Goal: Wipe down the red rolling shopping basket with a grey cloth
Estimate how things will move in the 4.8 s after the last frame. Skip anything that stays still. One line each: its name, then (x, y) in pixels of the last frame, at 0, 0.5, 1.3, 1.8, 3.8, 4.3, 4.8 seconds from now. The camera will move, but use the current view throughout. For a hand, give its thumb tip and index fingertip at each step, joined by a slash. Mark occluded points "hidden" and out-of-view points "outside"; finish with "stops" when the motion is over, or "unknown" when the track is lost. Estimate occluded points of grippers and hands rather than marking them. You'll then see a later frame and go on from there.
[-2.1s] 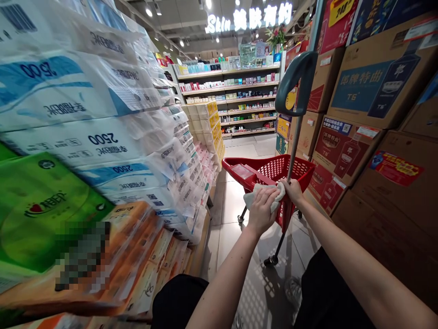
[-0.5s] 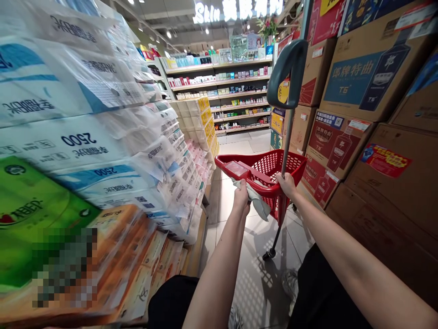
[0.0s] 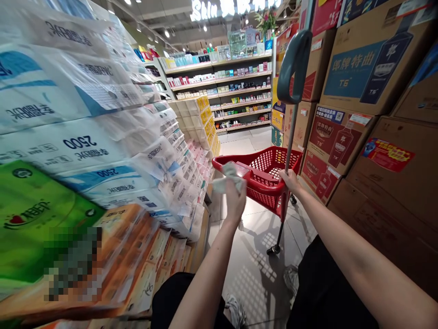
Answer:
grey cloth: (229, 179) (241, 166) (222, 168) (240, 196) (248, 173) (252, 183) (252, 188)
left hand: (245, 183)/(242, 179) (255, 164)/(249, 170) (228, 164)/(229, 165) (243, 187)/(244, 186) (252, 165)/(254, 165) (290, 171)/(281, 180) (282, 189)/(278, 181)
right hand: (280, 173)/(281, 180) (280, 174)/(281, 181) (280, 174)/(283, 183) (282, 177)/(283, 185) (279, 164)/(282, 175) (283, 167)/(287, 174) (283, 168)/(283, 173)

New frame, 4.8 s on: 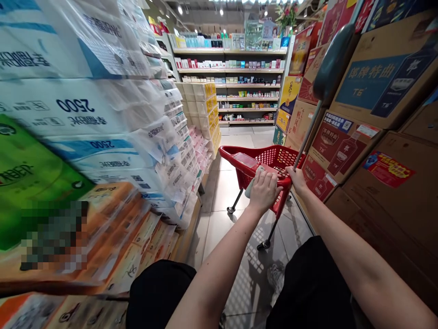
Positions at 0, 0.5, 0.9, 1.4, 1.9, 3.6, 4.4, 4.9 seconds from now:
red rolling shopping basket: (261, 168) (261, 166) (265, 168) (269, 168) (272, 170) (267, 171) stops
grey cloth: (255, 182) (254, 178) (269, 184) (263, 175) (258, 167) (249, 170) (255, 178) (239, 177)
left hand: (286, 187)/(283, 179) (288, 172)/(281, 178) (282, 187)/(285, 177) (280, 183)/(285, 175) (268, 170)/(272, 163) (274, 191)/(264, 173) (253, 175)/(248, 163) (246, 161)/(240, 167)
right hand: (287, 167)/(286, 173) (289, 166)/(290, 173) (293, 169)/(294, 176) (296, 170)/(296, 177) (295, 168)/(295, 175) (297, 172)/(299, 179) (300, 170)/(303, 179) (303, 168)/(308, 178)

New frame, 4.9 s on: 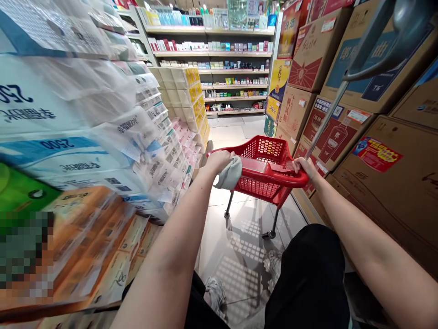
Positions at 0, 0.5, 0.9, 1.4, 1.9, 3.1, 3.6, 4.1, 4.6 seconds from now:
red rolling shopping basket: (259, 166) (264, 166) (265, 167) (264, 164) (264, 165) (266, 162) (268, 164) (264, 165) (263, 165)
grey cloth: (229, 173) (246, 179) (236, 174) (237, 182) (249, 184) (248, 168) (247, 178) (242, 169) (241, 167)
left hand: (235, 155)/(229, 161) (242, 161)/(241, 165) (246, 174)/(243, 160) (251, 170)/(243, 163) (250, 155)/(244, 164) (248, 151)/(248, 164) (254, 156)/(250, 163) (241, 164)/(240, 166) (249, 171)/(246, 166)
right hand: (295, 159)/(300, 169) (299, 157)/(308, 157) (300, 153)/(315, 146) (281, 156)/(284, 161) (283, 152)/(286, 166) (285, 151)/(287, 164) (289, 152)/(292, 165) (288, 155)/(291, 168) (287, 155)/(290, 168)

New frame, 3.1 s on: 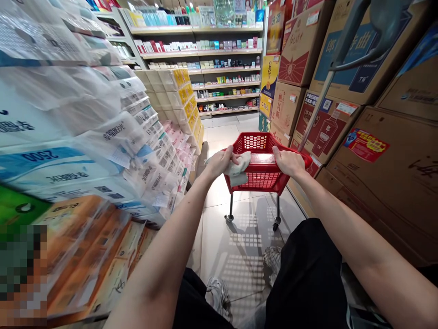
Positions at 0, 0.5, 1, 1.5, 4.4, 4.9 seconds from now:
grey cloth: (238, 168) (239, 178) (233, 169) (232, 168) hidden (215, 174)
left hand: (237, 151)/(239, 164) (244, 156)/(241, 163) (232, 164)/(231, 166) (239, 170)/(237, 166) unknown

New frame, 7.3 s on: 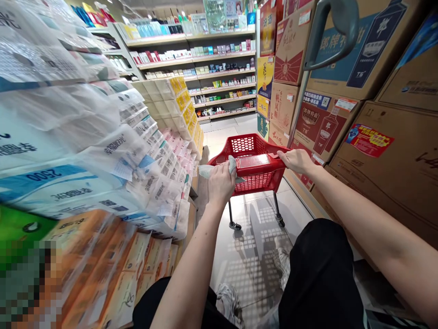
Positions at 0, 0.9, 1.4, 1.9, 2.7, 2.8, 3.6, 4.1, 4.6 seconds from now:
grey cloth: (219, 170) (235, 167) (262, 161) (242, 179) (233, 175) (232, 172) (240, 172) (241, 171) (233, 167)
left hand: (236, 170)/(233, 161) (239, 163)/(236, 167) (269, 151)/(265, 157) (247, 156)/(246, 161) (233, 185)/(238, 167) (231, 182)/(235, 165) (241, 178)/(241, 167) (240, 173)/(242, 167) (240, 170)/(239, 166)

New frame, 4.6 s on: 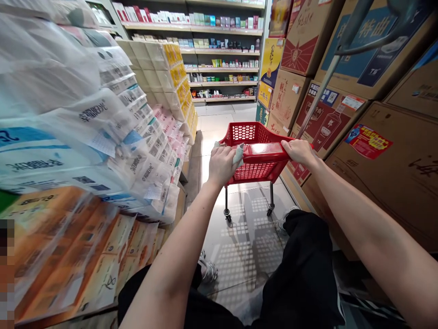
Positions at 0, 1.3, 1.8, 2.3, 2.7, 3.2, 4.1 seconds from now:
grey cloth: (234, 154) (219, 170) (195, 169) (214, 165) (231, 161) (235, 171) (224, 159)
left hand: (241, 158)/(239, 154) (207, 164)/(216, 158) (180, 163)/(189, 161) unknown
right hand: (283, 142)/(289, 152) (281, 143)/(285, 154) (283, 144)/(287, 154) (285, 144)/(288, 153) (283, 144)/(286, 154) (289, 139)/(291, 150) (276, 138)/(277, 146)

